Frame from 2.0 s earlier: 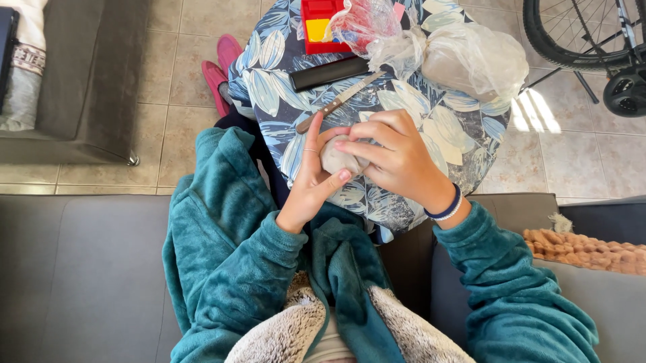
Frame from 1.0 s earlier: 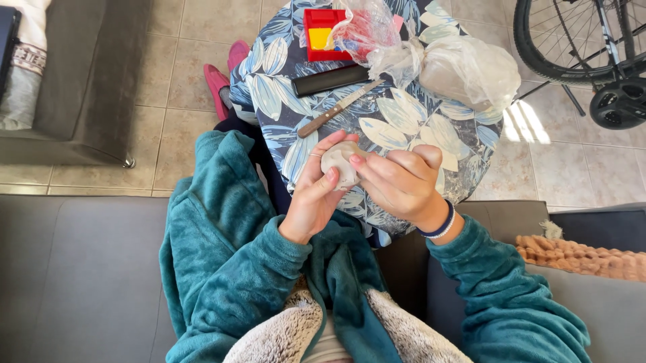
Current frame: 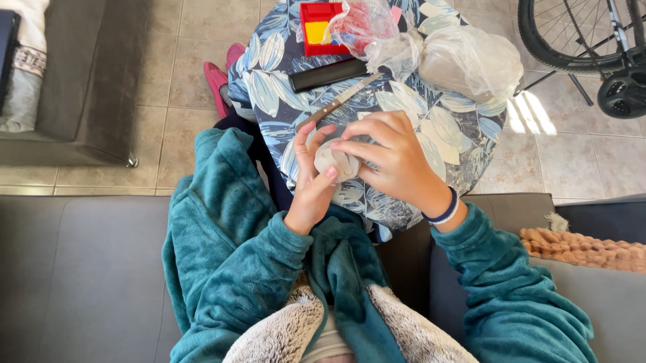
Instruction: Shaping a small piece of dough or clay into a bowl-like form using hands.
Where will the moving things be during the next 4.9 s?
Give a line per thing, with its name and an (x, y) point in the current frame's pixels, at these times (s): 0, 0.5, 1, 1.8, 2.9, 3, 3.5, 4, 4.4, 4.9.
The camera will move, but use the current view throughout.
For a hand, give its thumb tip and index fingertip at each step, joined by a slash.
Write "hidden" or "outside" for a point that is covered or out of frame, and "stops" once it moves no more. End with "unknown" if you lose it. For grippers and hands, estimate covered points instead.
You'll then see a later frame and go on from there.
small gray-beige clay bowl: (336, 160) (333, 159) (329, 156) (326, 151) (333, 160) (332, 161) (332, 159) (342, 162) (376, 163) (369, 159)
left hand: (330, 168)/(312, 123) (341, 171)/(326, 125) (330, 164)/(317, 124) (325, 157)/(311, 122) (329, 170)/(311, 122) (328, 172)/(311, 122) (330, 171)/(308, 127) (354, 178)/(329, 117) (387, 187)/(361, 120) (370, 165)/(369, 127)
right hand: (352, 163)/(336, 149) (351, 159)/(353, 160) (347, 159)/(351, 160) (350, 155)/(346, 148) (348, 163)/(340, 153) (350, 163)/(343, 157) (348, 165)/(330, 152) (354, 172)/(342, 153) (381, 171)/(400, 173) (374, 174)/(376, 157)

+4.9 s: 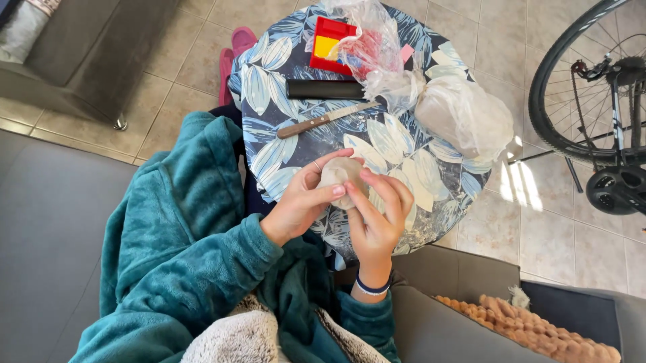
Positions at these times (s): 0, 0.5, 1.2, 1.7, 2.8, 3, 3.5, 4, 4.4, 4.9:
small gray-beige clay bowl: (342, 182) (339, 176) (334, 170) (339, 184) (330, 174) stops
left hand: (341, 188)/(352, 150) (336, 180)/(346, 149) (330, 171)/(339, 139) (338, 186)/(346, 149) (319, 166)/(330, 144) (319, 164)/(329, 143) (319, 164)/(329, 143) stops
right hand: (345, 198)/(347, 180) (348, 191)/(357, 190) (343, 184)/(353, 184) (337, 185)/(345, 169) (341, 188)/(338, 185) (343, 187)/(345, 184) (344, 188)/(345, 190) (341, 190)/(338, 195) (333, 189)/(333, 178) (335, 188)/(345, 180)

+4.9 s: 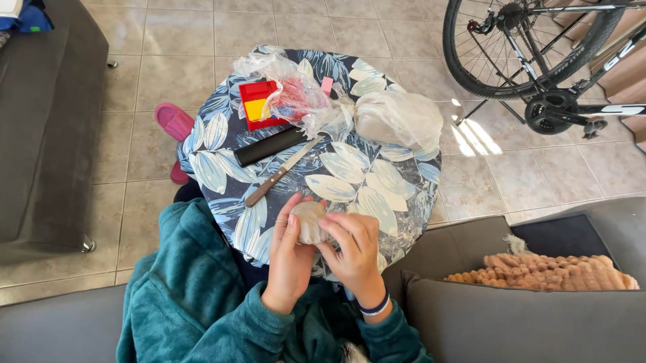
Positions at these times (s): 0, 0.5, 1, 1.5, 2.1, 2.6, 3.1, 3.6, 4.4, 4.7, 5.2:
small gray-beige clay bowl: (310, 222) (322, 226) (317, 223) (321, 227) (313, 220) (329, 223) (325, 225) (319, 225) (319, 233) (318, 232) (327, 236)
left hand: (291, 216)/(297, 194) (318, 228)/(317, 198) (307, 222)/(311, 196) (303, 217)/(318, 202) (287, 213)/(309, 196) (332, 239)/(325, 207) (307, 221)/(326, 206) (303, 226)/(318, 205) (304, 241)/(318, 207) (302, 243)/(314, 199) (319, 251)/(325, 206)
right hand: (317, 235)/(323, 227) (333, 233)/(332, 223) (326, 234)/(341, 227) (325, 243)/(327, 229) (313, 242)/(325, 206) (345, 224)/(342, 206) (326, 234)/(330, 212) (320, 253)/(328, 200) (349, 234)/(345, 194) (332, 251)/(331, 201) (332, 233)/(331, 209)

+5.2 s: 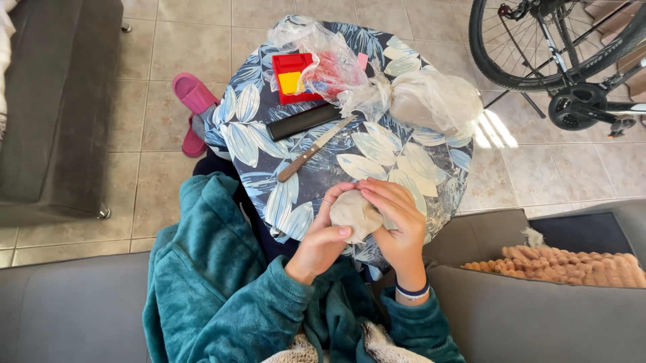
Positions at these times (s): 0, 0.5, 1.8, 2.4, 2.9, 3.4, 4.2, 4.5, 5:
small gray-beige clay bowl: (354, 215) (348, 210) (342, 236) (342, 236) (341, 227) (339, 227) (343, 228) (344, 229) (347, 214)
left hand: (346, 229)/(351, 185) (335, 223)/(339, 179) (340, 237)/(355, 184) (342, 234)/(354, 187) (337, 222)/(349, 188) (307, 193)/(349, 182) (310, 195)/(351, 187) (312, 196)/(352, 187) (322, 201)/(343, 177)
right hand: (360, 212)/(362, 188) (356, 212)/(368, 208) (353, 235)/(359, 236) (354, 234)/(353, 221) (352, 230)/(358, 222) (351, 228)/(356, 234) (355, 234)/(361, 222) (356, 234)/(351, 229) (362, 228)/(369, 206)

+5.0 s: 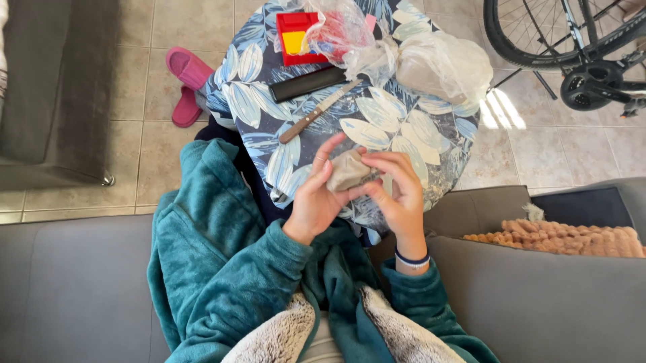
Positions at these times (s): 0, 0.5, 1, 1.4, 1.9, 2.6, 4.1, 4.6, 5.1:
small gray-beige clay bowl: (348, 171) (359, 179) (359, 196) (364, 207) (368, 200) (342, 195) (361, 193) (346, 201) (343, 200)
left hand: (324, 157)/(345, 136) (333, 157)/(366, 149) (374, 235)/(329, 158) (366, 248)/(319, 157) (376, 235)/(340, 139) (357, 236)/(353, 165) (350, 205)/(359, 142) (333, 174)/(355, 180) (329, 170)/(352, 178)
right hand: (362, 186)/(370, 163) (389, 163)/(372, 143) (376, 195)/(378, 164) (379, 201)/(379, 175) (378, 195)/(383, 184) (373, 216)/(376, 203) (363, 196)/(348, 196) (353, 201)/(343, 214) (353, 198)/(346, 215)

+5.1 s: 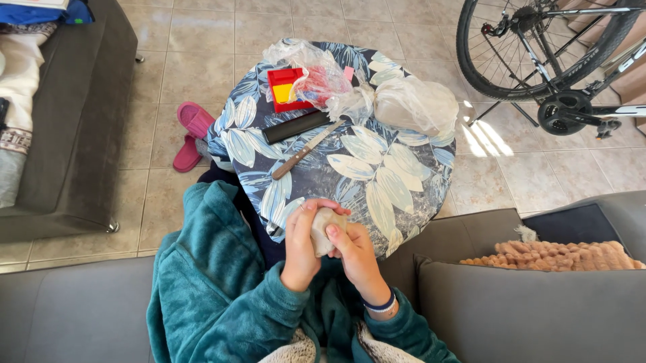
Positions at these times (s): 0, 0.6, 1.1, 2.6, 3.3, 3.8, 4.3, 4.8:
small gray-beige clay bowl: (327, 231) (336, 236) (330, 235) (319, 211) (322, 201) (330, 225) (323, 223) (330, 230)
left hand: (310, 203)/(333, 209) (296, 205)/(346, 216) (300, 203)/(344, 217) (322, 194)/(319, 186) (334, 239)/(299, 168) (347, 230)/(324, 192) (348, 234)/(324, 196) (347, 235)/(327, 202)
right hand: (337, 228)/(332, 246) (336, 242)/(326, 237) (352, 230)/(329, 240) (325, 201)/(320, 185) (331, 190)/(329, 176) (329, 208)/(332, 194) (337, 210)/(333, 191) (338, 212)/(340, 194)

